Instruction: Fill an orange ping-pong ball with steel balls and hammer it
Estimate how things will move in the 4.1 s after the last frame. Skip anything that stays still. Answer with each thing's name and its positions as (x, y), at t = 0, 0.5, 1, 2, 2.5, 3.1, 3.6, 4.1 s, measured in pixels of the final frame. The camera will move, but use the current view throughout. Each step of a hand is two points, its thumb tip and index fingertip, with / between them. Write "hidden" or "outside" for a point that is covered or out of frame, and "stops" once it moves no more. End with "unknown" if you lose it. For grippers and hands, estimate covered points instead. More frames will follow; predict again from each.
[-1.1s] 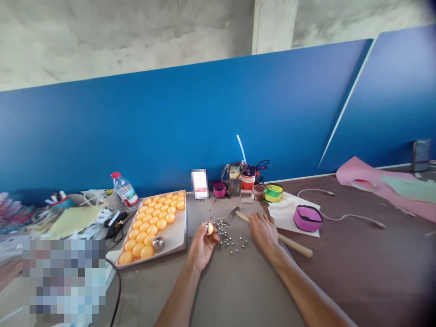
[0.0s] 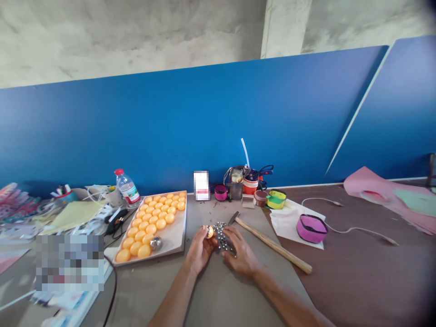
right hand: (226, 253)/(222, 232) (232, 242)/(230, 236) (229, 247)/(226, 250) (232, 243)/(231, 247) unknown

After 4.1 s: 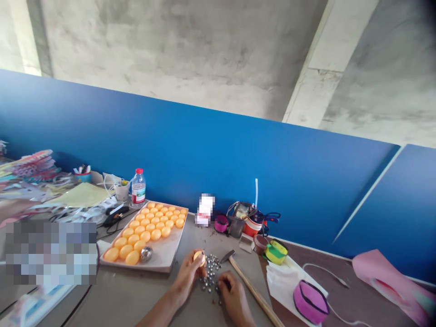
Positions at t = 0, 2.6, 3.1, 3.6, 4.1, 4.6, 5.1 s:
orange ping-pong ball: (199, 259) hidden hidden (202, 259) (204, 260) (207, 262) (206, 266)

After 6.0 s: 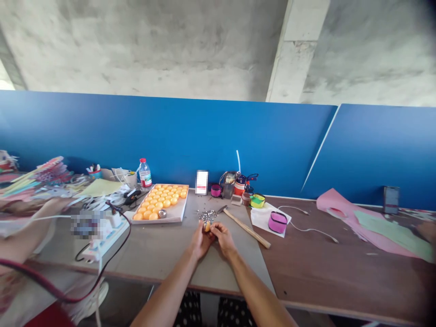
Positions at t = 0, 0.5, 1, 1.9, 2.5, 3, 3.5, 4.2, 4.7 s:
left hand: (204, 219)/(208, 224) (209, 227)/(209, 225) (209, 226)/(208, 227) (210, 226)/(208, 226) (211, 227)/(209, 225) (212, 227)/(209, 226) (202, 223)/(207, 226) (198, 222)/(203, 227) (205, 226)/(206, 220)

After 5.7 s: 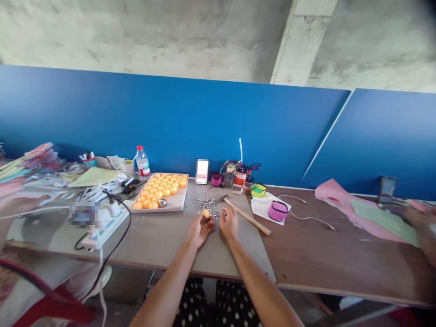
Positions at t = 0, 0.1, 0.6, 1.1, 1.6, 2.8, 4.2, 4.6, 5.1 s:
wooden-handled hammer: (246, 216) (246, 216) (246, 216) (246, 217) (242, 210) (229, 218) stops
left hand: (202, 212)/(206, 216) (200, 211)/(205, 215) (194, 209)/(199, 214) (195, 210)/(201, 214) (196, 211)/(201, 214) (202, 213)/(199, 207) (209, 216)/(204, 214) stops
right hand: (224, 215)/(221, 211) (226, 215)/(224, 210) (221, 218)/(218, 212) (241, 213)/(240, 209) (241, 210)/(238, 205) (228, 214)/(227, 218) stops

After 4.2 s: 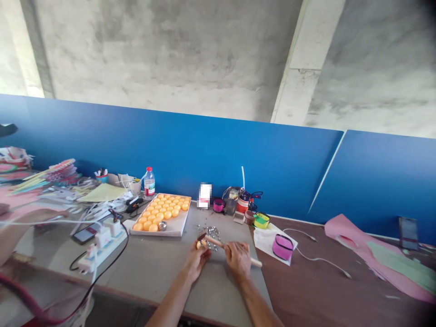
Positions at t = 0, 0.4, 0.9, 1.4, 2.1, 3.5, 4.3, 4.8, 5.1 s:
left hand: (209, 245)/(203, 242) (208, 244)/(202, 242) (208, 244)/(203, 241) (209, 245)/(204, 242) (209, 245)/(204, 242) (196, 236)/(201, 238) (190, 235)/(195, 245) stops

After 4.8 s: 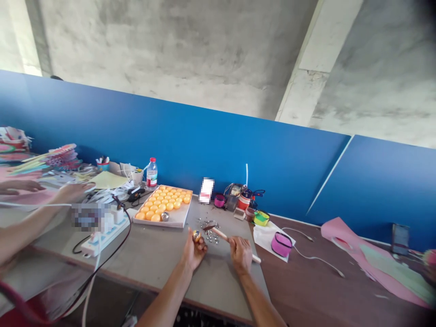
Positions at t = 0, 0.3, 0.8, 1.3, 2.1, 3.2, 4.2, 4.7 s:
wooden-handled hammer: (234, 243) (233, 243) (231, 245) (231, 244) (230, 244) (228, 246) stops
right hand: (231, 239)/(229, 243) (230, 239)/(228, 243) (229, 239)/(228, 243) (230, 239)/(228, 244) (228, 240)/(226, 245) (222, 243)/(223, 247) stops

